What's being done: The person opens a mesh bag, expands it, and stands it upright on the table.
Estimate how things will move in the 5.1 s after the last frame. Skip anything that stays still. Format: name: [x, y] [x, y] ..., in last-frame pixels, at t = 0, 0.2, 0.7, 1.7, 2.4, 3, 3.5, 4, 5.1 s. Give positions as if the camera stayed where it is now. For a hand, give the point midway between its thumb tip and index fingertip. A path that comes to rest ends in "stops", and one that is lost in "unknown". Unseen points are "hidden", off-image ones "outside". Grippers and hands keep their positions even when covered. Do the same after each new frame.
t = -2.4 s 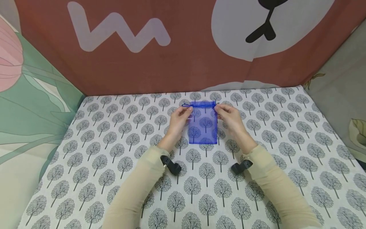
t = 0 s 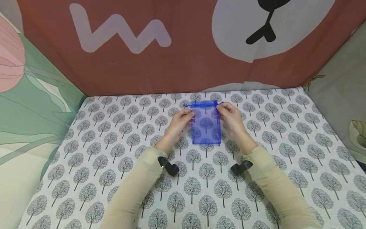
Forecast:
blue mesh drawstring bag: [206, 123] [203, 120] [203, 116] [202, 111] [202, 109] [201, 107] [202, 108] [202, 113] [203, 113]
right hand: [219, 107] [215, 109] [215, 112] [214, 114] [214, 112] [213, 113] [213, 112] [215, 111] [216, 110]

